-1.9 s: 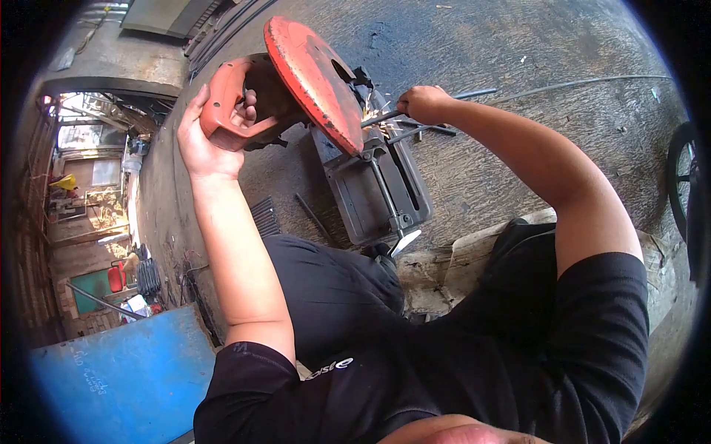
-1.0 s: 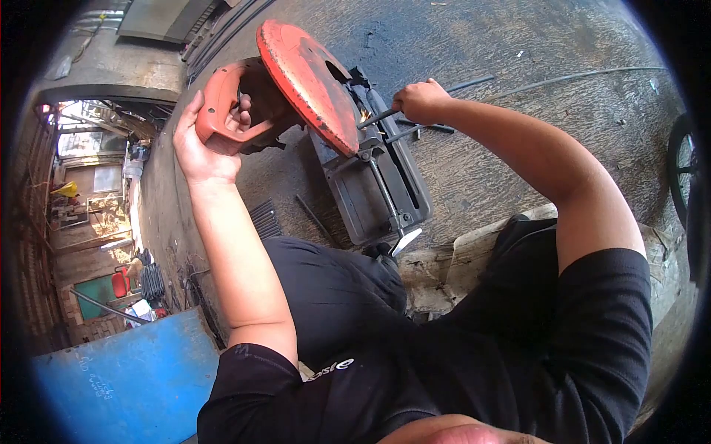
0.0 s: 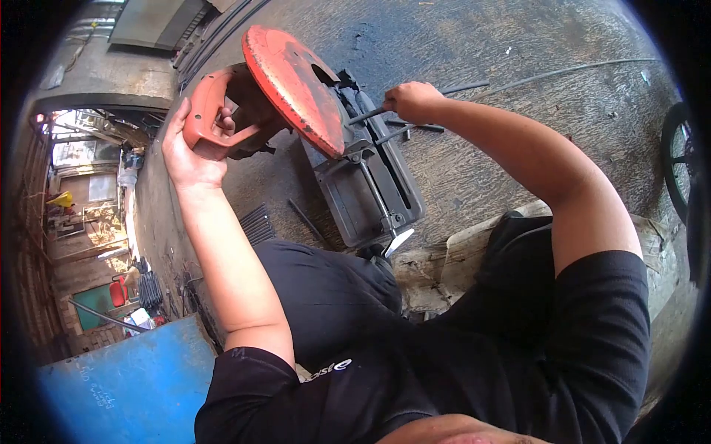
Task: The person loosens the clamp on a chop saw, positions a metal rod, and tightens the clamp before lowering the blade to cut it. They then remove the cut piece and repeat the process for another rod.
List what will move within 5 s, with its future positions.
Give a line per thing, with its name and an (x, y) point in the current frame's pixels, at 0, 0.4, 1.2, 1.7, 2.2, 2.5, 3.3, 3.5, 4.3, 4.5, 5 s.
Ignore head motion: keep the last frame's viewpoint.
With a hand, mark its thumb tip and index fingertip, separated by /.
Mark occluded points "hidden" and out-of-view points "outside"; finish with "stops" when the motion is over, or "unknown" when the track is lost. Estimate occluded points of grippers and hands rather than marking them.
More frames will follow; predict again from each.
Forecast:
right hand: (391, 107)/(393, 107) (401, 107)/(396, 98) (391, 110)/(393, 109) (387, 112)/(386, 115) (386, 113)/(386, 113) (385, 111)/(387, 112) (379, 107)/(391, 108) (376, 106)/(388, 107) (375, 108)/(387, 107) (375, 106)/(387, 107) (386, 116)/(390, 110)

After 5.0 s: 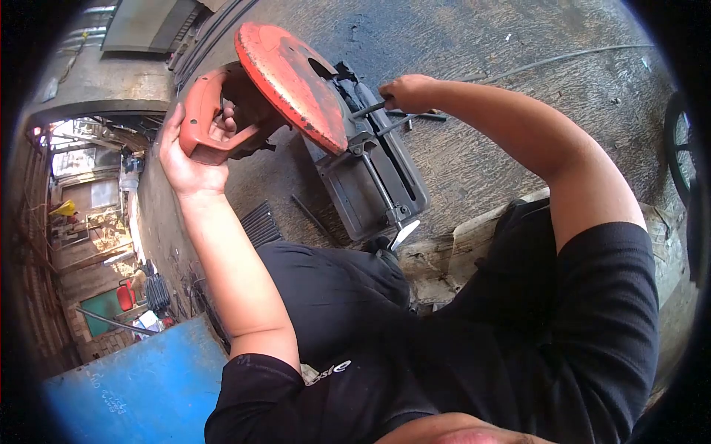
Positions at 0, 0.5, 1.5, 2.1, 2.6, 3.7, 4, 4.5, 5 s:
right hand: (387, 107)/(390, 101) (386, 107)/(383, 97) (380, 106)/(374, 92) (380, 105)/(374, 91) (381, 106)/(377, 95) (381, 113)/(387, 103) stops

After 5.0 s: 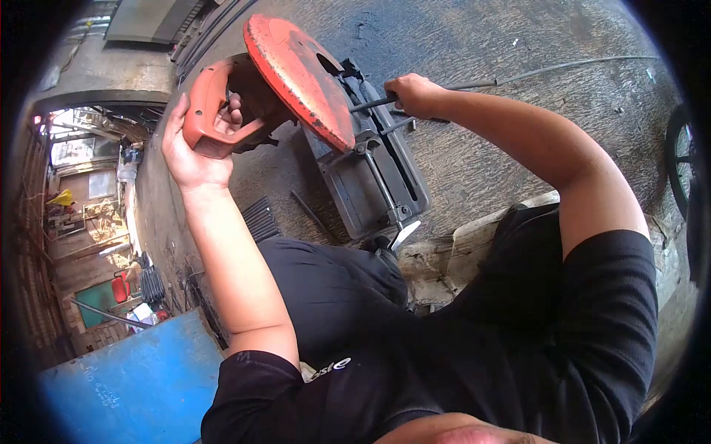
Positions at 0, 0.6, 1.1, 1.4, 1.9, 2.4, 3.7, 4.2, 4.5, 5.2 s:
short metal rod: (423, 93) (422, 88) (421, 88) (421, 89) (418, 129) (417, 146) (416, 145) (414, 145) (413, 148) (410, 152)
right hand: (401, 103)/(395, 100) (403, 100)/(396, 101) (403, 101)/(396, 102) (404, 102)/(399, 101) (402, 125)/(399, 134) (397, 135)/(394, 147) (390, 148)/(399, 140) (390, 149)/(397, 135) (389, 149)/(396, 144) (389, 142)/(388, 150)

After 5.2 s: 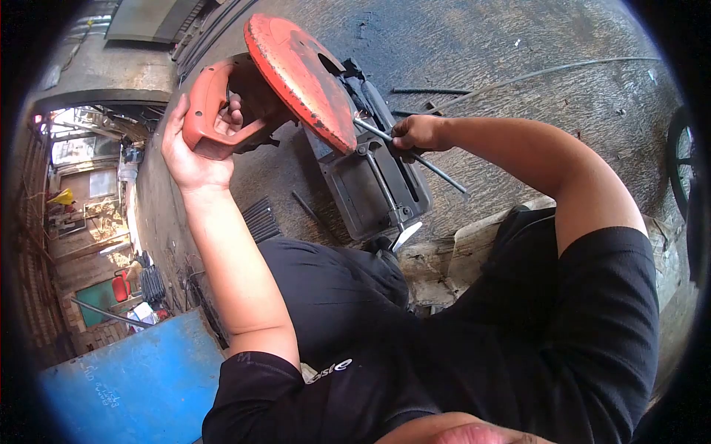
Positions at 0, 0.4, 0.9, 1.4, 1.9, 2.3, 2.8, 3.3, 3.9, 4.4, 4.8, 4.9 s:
orange chop saw head with handle: (281, 85) (281, 86) (278, 92) (190, 162) (190, 162) (190, 162) (190, 162) (190, 162) (271, 95) (271, 80) stops
short metal rod: (412, 153) (414, 156) (442, 104) (250, 271) (274, 238) (277, 233) (280, 238) (339, 110) (442, 72) (427, 71) (418, 75) (417, 77)
left hand: (179, 100)/(216, 87) (178, 101)/(215, 89) (183, 100)/(193, 99) (142, 283)/(180, 232) (216, 254)/(236, 237) (228, 241)/(236, 221) (243, 245)/(243, 216) (280, 225)/(282, 192) (187, 92)/(217, 83) (171, 84)/(203, 71) stops
right hand: (391, 143)/(389, 151) (393, 143)/(393, 156) (424, 84)/(418, 99) (246, 213)/(246, 220) (302, 255)/(316, 214) (310, 243)/(315, 226) (302, 238)/(299, 231) (333, 109)/(343, 123) (407, 80)/(418, 77) (394, 90)/(400, 84) (386, 95)/(392, 88) (386, 95)/(391, 89)

